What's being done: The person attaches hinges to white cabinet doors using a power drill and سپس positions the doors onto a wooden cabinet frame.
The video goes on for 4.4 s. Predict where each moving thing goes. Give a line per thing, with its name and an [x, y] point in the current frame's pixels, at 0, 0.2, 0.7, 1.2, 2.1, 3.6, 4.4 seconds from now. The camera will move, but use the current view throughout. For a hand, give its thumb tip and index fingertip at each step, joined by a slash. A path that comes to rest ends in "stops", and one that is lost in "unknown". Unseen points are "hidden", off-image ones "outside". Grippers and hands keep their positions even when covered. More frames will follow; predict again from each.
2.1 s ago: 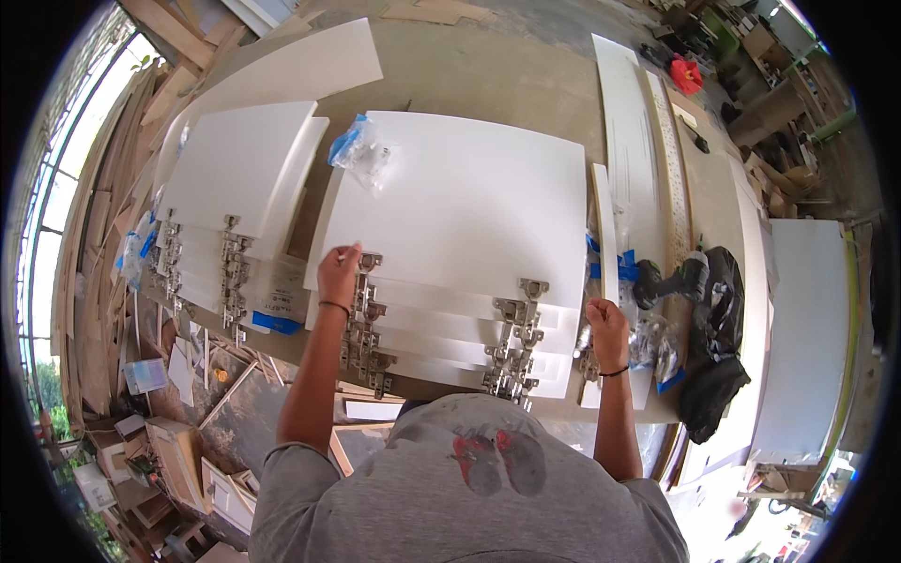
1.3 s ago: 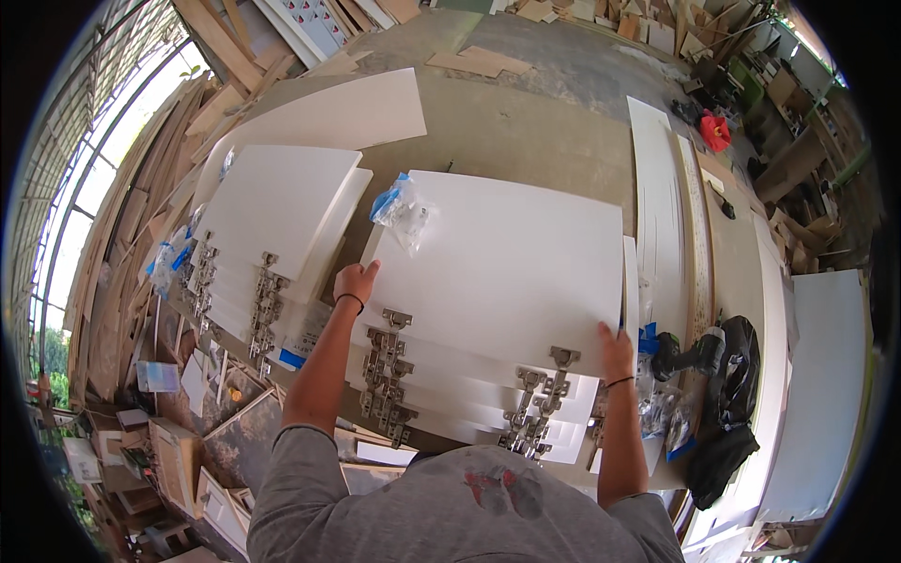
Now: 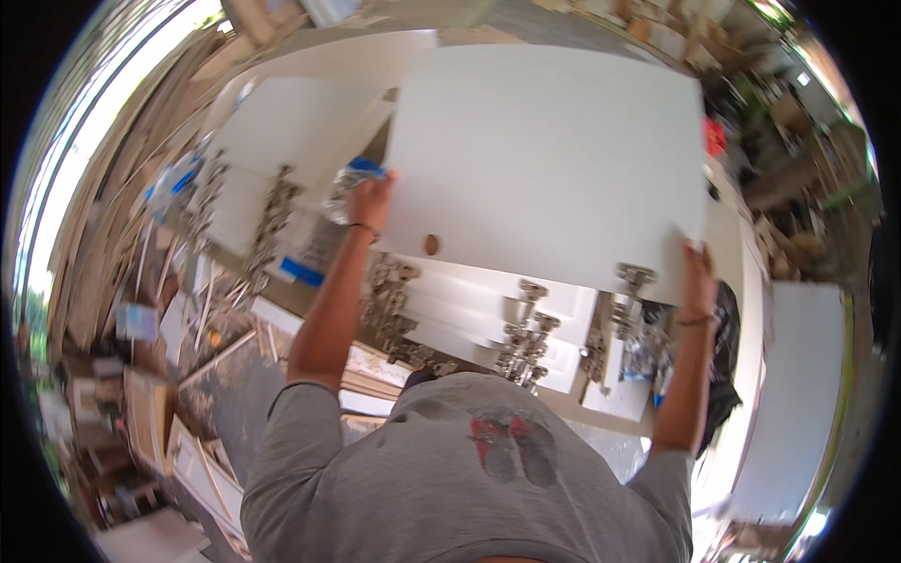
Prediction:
white cabinet door: [546, 162] [530, 185] [504, 198] [507, 201] [498, 194] stops
narrow white wooden strip: [615, 359] [615, 359] [615, 359] [615, 359] [633, 255] [487, 235] [488, 232]
metal cabinet hinge: [429, 359] [429, 359] [429, 359] [429, 359] [429, 359] [445, 346] [420, 247]
left hand: [395, 174]/[378, 199] [392, 174]/[371, 194] [395, 183]/[378, 197] [394, 193]/[379, 204] [381, 235]/[368, 237] [424, 354]/[421, 350] [401, 273]/[418, 284]
right hand: [692, 245]/[689, 239] [645, 258]/[638, 261] [606, 274]/[598, 283] [597, 271]/[601, 289] [621, 313]/[635, 306] [550, 271]/[549, 248] [593, 273]/[602, 256]

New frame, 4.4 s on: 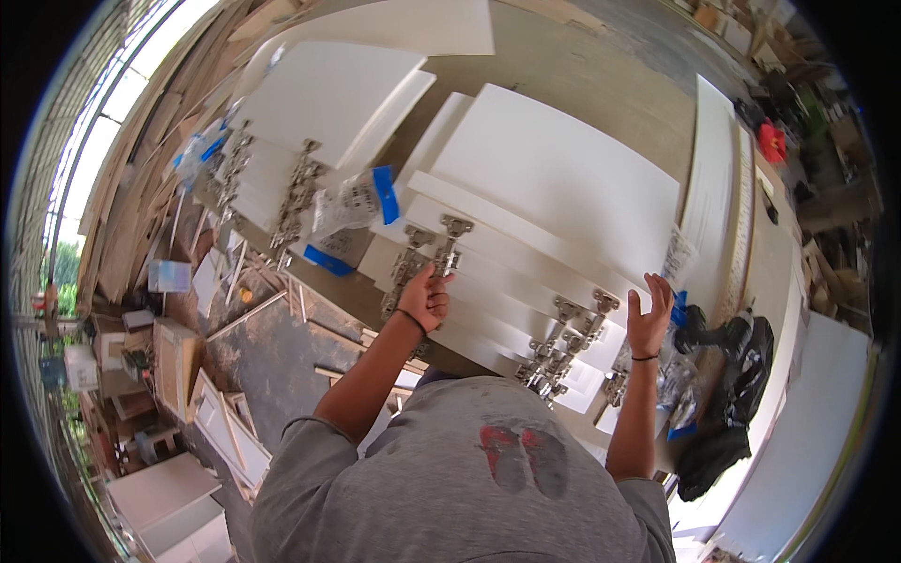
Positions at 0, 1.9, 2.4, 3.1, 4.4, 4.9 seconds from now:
narrow white wooden strip: [528, 236] [528, 236] [528, 236] [542, 249] [549, 253] [537, 264]
black cordless drill: [711, 335] [559, 360] [552, 339] [608, 180] [623, 174] [538, 235]
left hand: [429, 263]/[447, 276] [474, 286]/[499, 299] [489, 251]/[508, 269] [457, 211]/[458, 195] [457, 223]/[457, 202] [463, 222]/[466, 206]
right hand: [635, 294]/[648, 277] [536, 372]/[545, 349] [529, 348]/[537, 323] [594, 167]/[610, 161] [603, 182]/[615, 152] [529, 246]/[528, 228]

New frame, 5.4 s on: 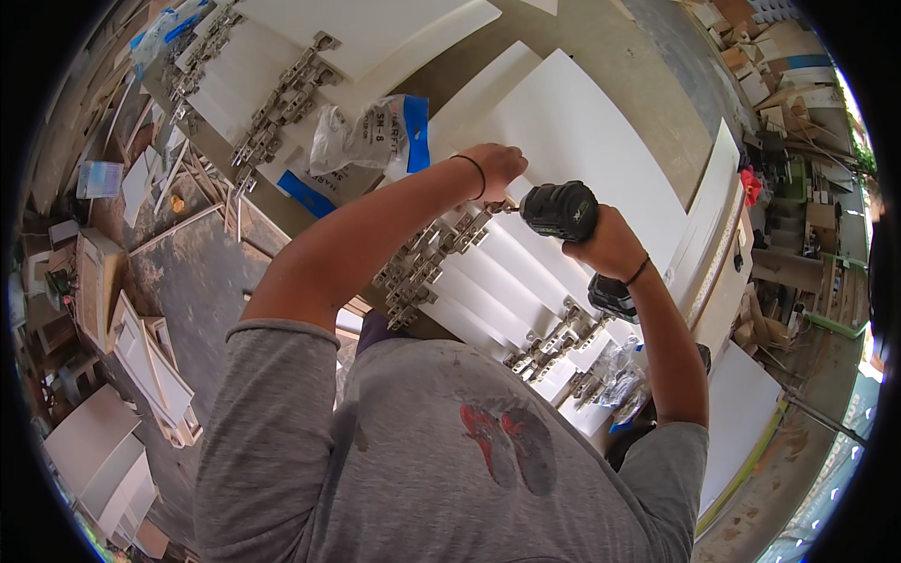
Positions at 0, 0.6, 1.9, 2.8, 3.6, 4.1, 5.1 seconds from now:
narrow white wooden strip: [566, 253] [572, 257] [579, 248] [576, 250] [569, 251] [563, 234] [563, 234]
black cordless drill: [577, 236] [581, 231] [574, 226] [572, 219] [568, 226] [631, 275] [601, 309]
left hand: [498, 196]/[508, 175] [500, 198]/[512, 176] [496, 197]/[512, 176] [499, 194]/[514, 176] [501, 197]/[512, 175] [507, 169]/[523, 170] [518, 201]/[518, 199]
right hand: [569, 244]/[573, 231] [570, 241]/[574, 225] [569, 237]/[569, 221] [574, 231]/[569, 210] [565, 237]/[568, 221] [614, 283]/[621, 245] [587, 313]/[595, 283]

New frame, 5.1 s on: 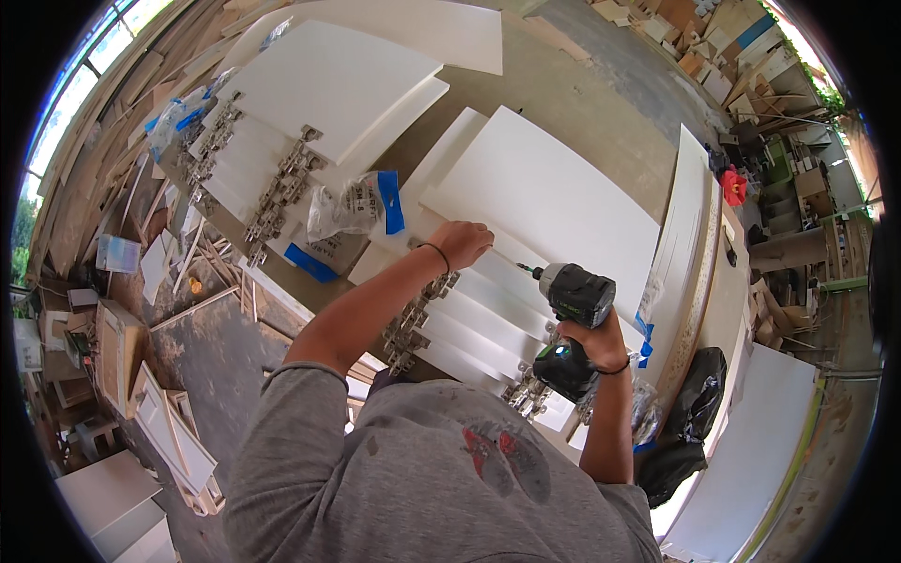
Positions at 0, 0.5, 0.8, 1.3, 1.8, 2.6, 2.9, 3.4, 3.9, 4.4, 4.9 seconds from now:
narrow white wooden strip: [524, 256] [524, 256] [524, 256] [524, 256] [524, 256] [524, 256] [524, 256] [524, 256] [572, 291] [646, 326] [687, 352]
black cordless drill: [574, 321] [561, 313] [559, 307] [519, 248] [511, 241] [507, 235] [506, 233] [528, 254] [622, 433] [615, 472] [626, 462]
left hand: [487, 246]/[488, 245] [488, 266]/[491, 261] [482, 266]/[485, 261] [449, 244]/[458, 237] [450, 243]/[455, 238] [413, 237]/[416, 227] [414, 238]/[416, 228] [414, 239]/[411, 234] [497, 266]/[492, 242] [596, 308]/[587, 280] [614, 304]/[611, 306]
right hand: [561, 327]/[564, 299] [548, 320]/[549, 293] [545, 312]/[546, 288] [507, 255]/[512, 251] [501, 251]/[507, 244] unknown

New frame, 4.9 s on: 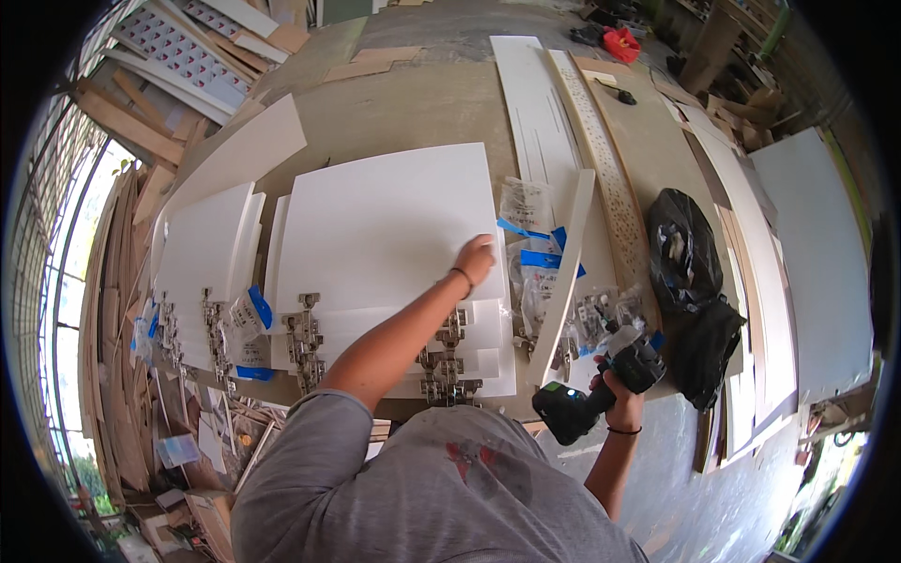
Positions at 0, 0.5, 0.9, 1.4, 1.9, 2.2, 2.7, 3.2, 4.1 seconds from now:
white cabinet door: [387, 225] [392, 234] [385, 233] [392, 226] [393, 221] [405, 230] [428, 226] [321, 320] outside
black cordless drill: [602, 387] [544, 292] [526, 264] [519, 248] [506, 238] [533, 265] [614, 327] [594, 322] [409, 542]
metal cabinet hinge: [308, 310] [313, 313] [300, 308] [298, 303] [291, 307] [303, 314] [312, 367] [329, 517] outside
left hand: [485, 243]/[490, 246] [280, 258]/[278, 275] [292, 249]/[285, 272] [294, 250]/[292, 273] [295, 252]/[294, 274] [307, 252]/[301, 274] [298, 272]/[314, 276] [254, 454]/[255, 426] outside
right hand: [608, 374]/[612, 354] [565, 242]/[536, 251] [542, 216]/[521, 231] [533, 203]/[516, 215] [513, 183]/[499, 195] [541, 216]/[528, 218] [644, 294]/[616, 288] [620, 273]/[591, 279] [374, 545]/[383, 557]

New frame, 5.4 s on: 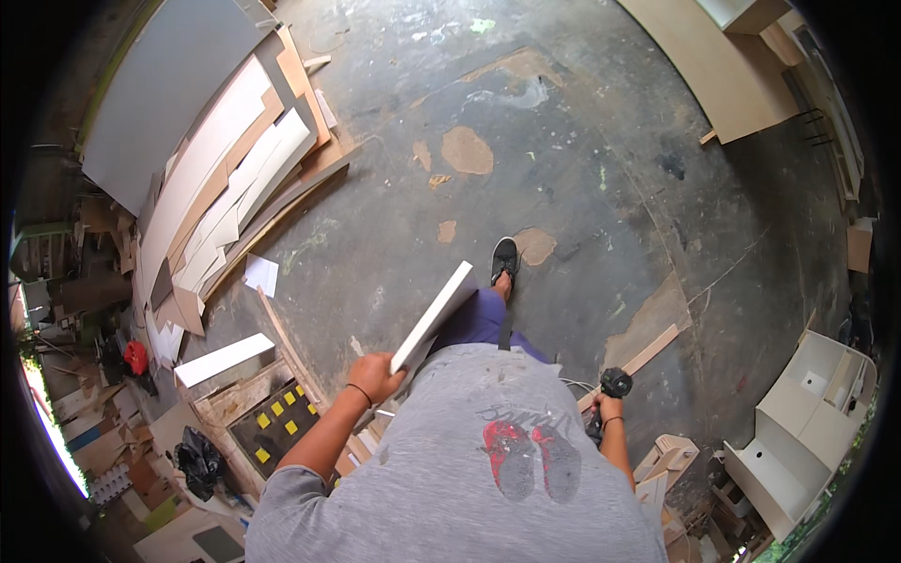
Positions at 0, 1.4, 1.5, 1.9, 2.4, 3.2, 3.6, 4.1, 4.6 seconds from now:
white cabinet door: [436, 317] [526, 10] [523, 3] outside outside outside outside outside outside
black cordless drill: [610, 394] [648, 111] [644, 93] [642, 76] [648, 48] [644, 69] [647, 61] [646, 61] hidden
left hand: [406, 370]/[395, 366] [490, 16]/[479, 16] [498, 8]/[484, 9] outside outside outside outside outside outside
right hand: [595, 398]/[594, 400] [632, 132]/[632, 139] [630, 115]/[633, 125] [623, 88]/[634, 103] [636, 55]/[644, 70] [635, 76]/[641, 83] [638, 67]/[641, 76] [626, 59]/[631, 63] outside

